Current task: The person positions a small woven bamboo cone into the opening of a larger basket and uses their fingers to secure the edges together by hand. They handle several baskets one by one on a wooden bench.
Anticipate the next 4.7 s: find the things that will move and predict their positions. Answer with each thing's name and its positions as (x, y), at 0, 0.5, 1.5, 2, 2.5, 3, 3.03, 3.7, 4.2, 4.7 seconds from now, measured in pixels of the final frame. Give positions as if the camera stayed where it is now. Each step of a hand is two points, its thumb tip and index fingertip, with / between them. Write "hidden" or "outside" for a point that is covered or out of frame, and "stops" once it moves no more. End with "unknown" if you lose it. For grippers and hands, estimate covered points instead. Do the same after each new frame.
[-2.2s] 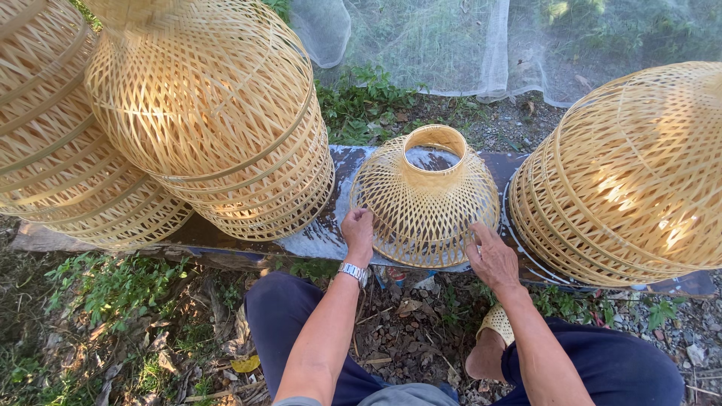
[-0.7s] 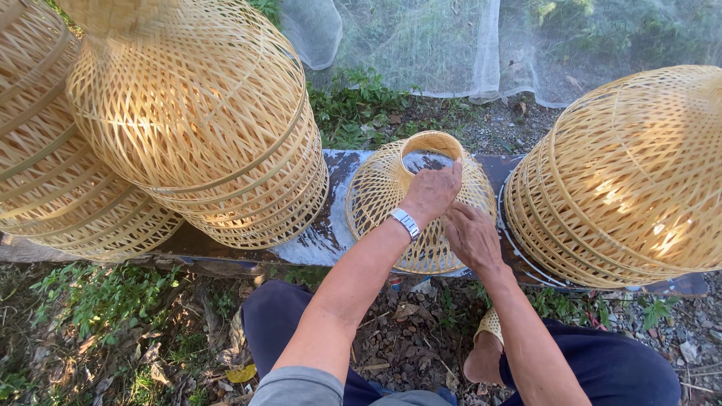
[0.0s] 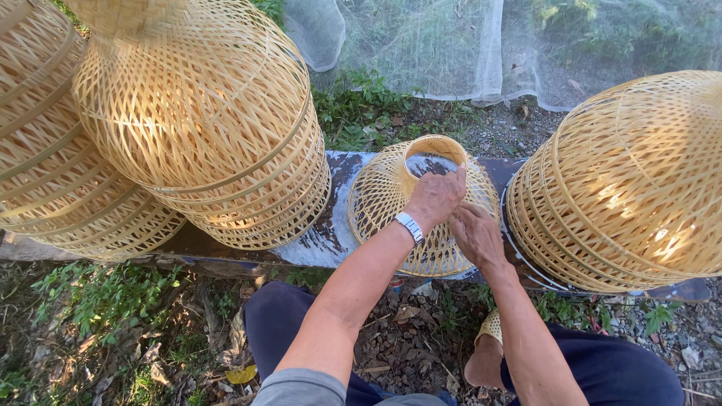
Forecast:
left hand: (451, 193)/(458, 169) (452, 189)/(459, 174) (449, 192)/(459, 162) (443, 193)/(455, 171) (431, 191)/(450, 177) (425, 195)/(443, 183) (425, 195)/(444, 183) (427, 196)/(442, 181) (361, 210)/(342, 192) (368, 240)/(355, 223)
right hand: (458, 218)/(460, 209) (443, 233)/(445, 225) (466, 229)/(467, 219) (495, 148)/(476, 157) (519, 192)/(517, 187) (497, 182)/(493, 184) (498, 181)/(494, 182) (498, 225)/(498, 219) (494, 245)/(506, 239) (445, 215)/(456, 186)

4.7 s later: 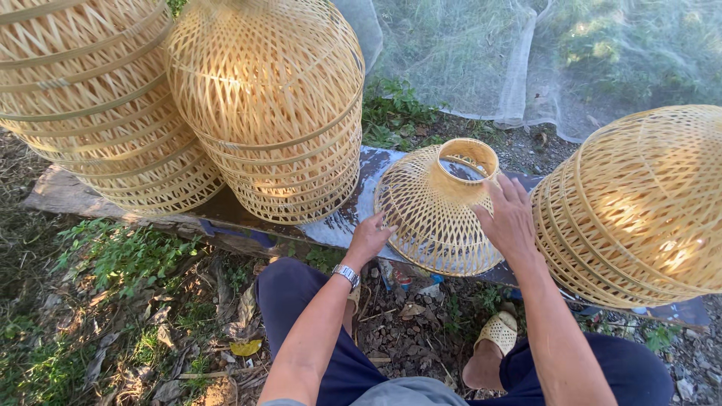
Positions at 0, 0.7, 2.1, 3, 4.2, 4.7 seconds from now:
woven bamboo cone basket: (442, 208) (496, 170) hidden (239, 43) stops
woven bamboo cone basket: (661, 198) (661, 198) hidden hidden (679, 188) outside
left hand: (394, 227)/(382, 211) (377, 224)/(366, 215) (398, 236)/(389, 222) (393, 235)/(383, 223) (401, 253)/(399, 233) (397, 251)/(396, 230)
right hand: (474, 208)/(488, 181) (544, 123)/(531, 129) unknown

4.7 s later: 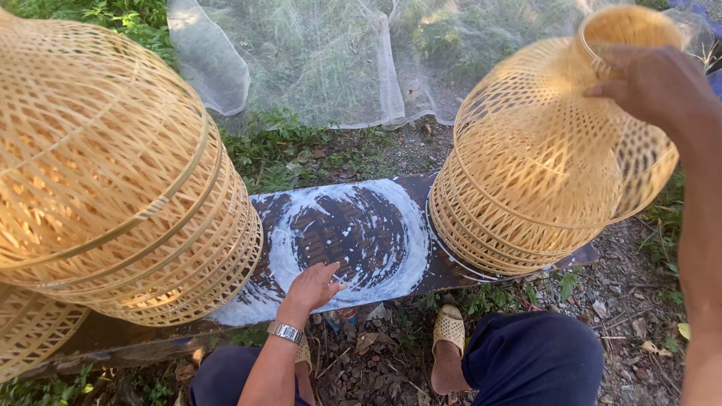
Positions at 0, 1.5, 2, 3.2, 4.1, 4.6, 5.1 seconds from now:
woven bamboo cone basket: (575, 124) (358, 220) (365, 218) (350, 219) stops
left hand: (341, 287)/(335, 265) (331, 242)/(314, 215) (372, 198)/(371, 190) (362, 200)/(363, 185) (363, 201)/(363, 188) stops
right hand: (587, 95)/(613, 66) (380, 260)/(380, 244) (390, 296)/(390, 277) (365, 271)/(368, 254) (368, 271)/(373, 258) (377, 272)/(383, 252) (374, 267)/(381, 252)

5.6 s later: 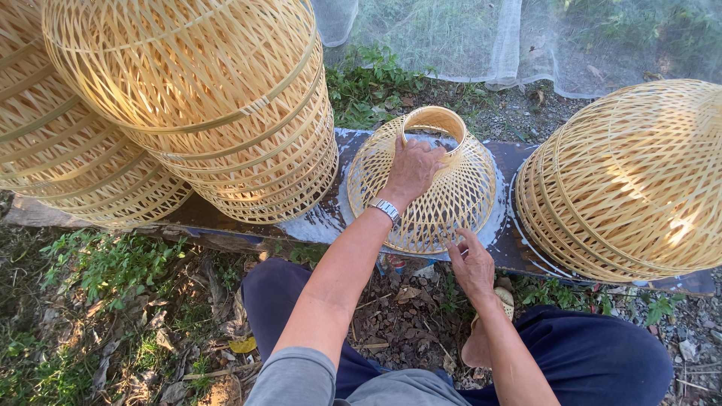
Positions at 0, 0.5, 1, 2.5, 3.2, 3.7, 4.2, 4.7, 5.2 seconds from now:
woven bamboo cone basket: (422, 182) (423, 181) (414, 181) (413, 182) (414, 182) (436, 172) (440, 177) stops
left hand: (442, 165)/(442, 154) (442, 163)/(442, 155) (440, 157)/(441, 141) (438, 160)/(438, 147) (431, 166)/(429, 156) (417, 136)/(412, 128) (403, 130)/(400, 120) stops
right hand: (448, 245)/(457, 231) (440, 242)/(448, 225) (410, 241)/(415, 219) (402, 253)/(422, 222) (419, 242)/(428, 225) (502, 241)/(482, 227) (514, 243)/(463, 208) (508, 232)/(453, 199) (498, 232)/(454, 198)

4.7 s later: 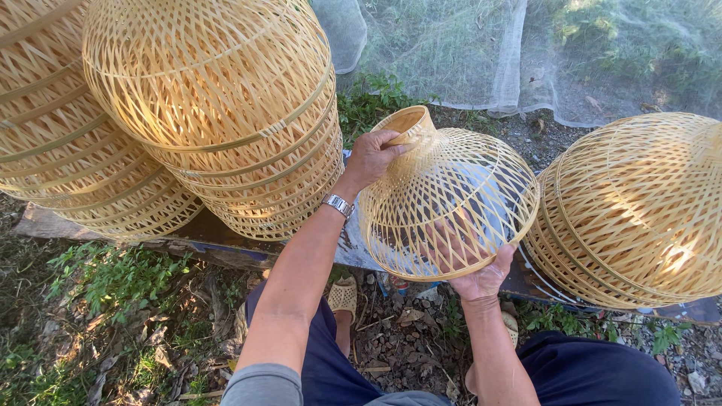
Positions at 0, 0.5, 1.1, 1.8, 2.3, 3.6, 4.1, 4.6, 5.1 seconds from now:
woven bamboo cone basket: (447, 198) (446, 199) (439, 198) (425, 198) stops
left hand: (406, 150)/(405, 140) (407, 151)/(406, 141) (439, 170)/(443, 155) (436, 181)/(431, 177) (436, 183)/(430, 179) (440, 186)/(433, 185) (429, 183)/(437, 176) (435, 182)/(434, 178) (439, 183)/(433, 183)
right hand: (514, 250)/(459, 216) (504, 250)/(460, 216) (455, 272)/(453, 270) (409, 259)/(419, 238) (408, 257)/(418, 236) (429, 262)/(439, 247) (431, 279)/(436, 263) (432, 272)/(441, 253) (416, 260)/(425, 240)

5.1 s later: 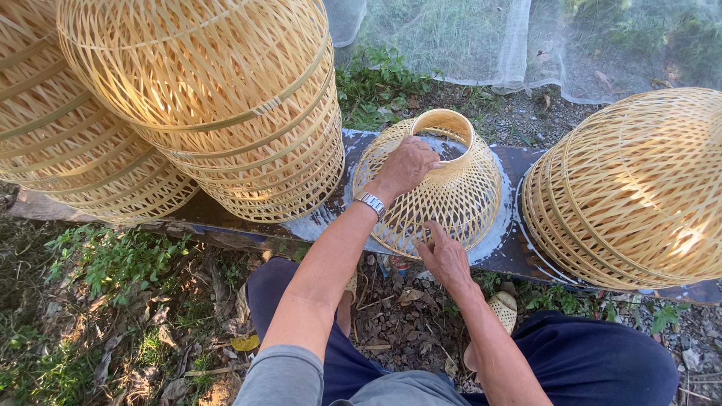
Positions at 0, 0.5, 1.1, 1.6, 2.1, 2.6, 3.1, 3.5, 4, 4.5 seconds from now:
right hand: (416, 245)/(426, 225) (416, 248)/(425, 229) (425, 253)/(435, 232) (427, 256)/(444, 227) (418, 252)/(445, 223) (439, 260)/(444, 243) (436, 243)/(446, 225) (424, 273)/(427, 257) (432, 250)/(440, 226) (421, 245)/(431, 227)

